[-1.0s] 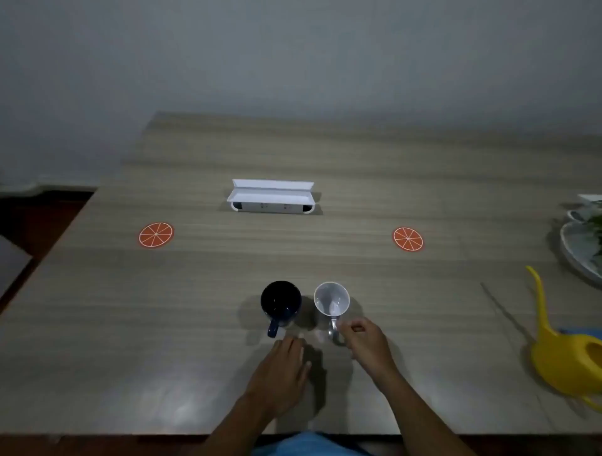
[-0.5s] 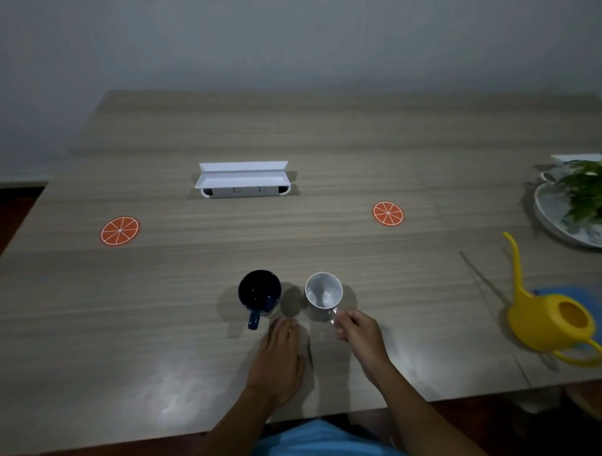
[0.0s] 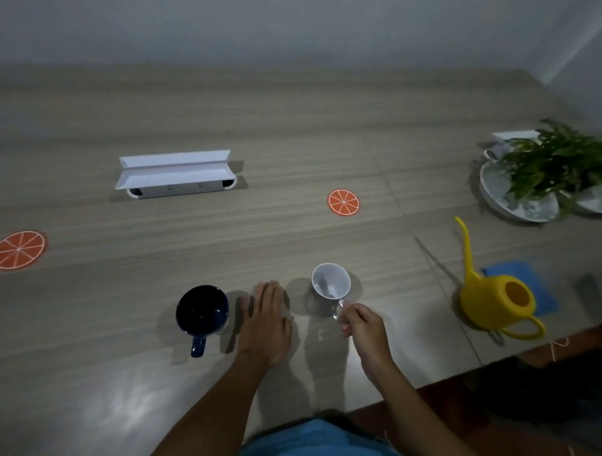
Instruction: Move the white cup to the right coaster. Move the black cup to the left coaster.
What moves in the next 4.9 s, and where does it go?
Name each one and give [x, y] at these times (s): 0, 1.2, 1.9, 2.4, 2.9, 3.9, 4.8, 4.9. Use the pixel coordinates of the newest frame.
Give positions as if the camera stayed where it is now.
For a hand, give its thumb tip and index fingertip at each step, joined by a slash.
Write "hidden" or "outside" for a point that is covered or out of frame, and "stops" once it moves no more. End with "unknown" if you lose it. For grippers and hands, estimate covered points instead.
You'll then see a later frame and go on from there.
white cup: [330, 285] [353, 190] stops
black cup: [202, 313] [202, 313] [202, 313] [202, 313] [202, 313] [15, 282] outside outside
left hand: [286, 316]/[277, 288] [296, 258]/[271, 241] [297, 255]/[270, 241] [271, 340]/[262, 315] [212, 361]/[187, 354] outside outside outside
right hand: [344, 308]/[340, 323] [358, 204]/[351, 204] [353, 220]/[355, 215] [306, 311]/[308, 294] [254, 347]/[272, 304] [110, 369]/[137, 305] [103, 373]/[141, 308] [109, 373]/[142, 308]

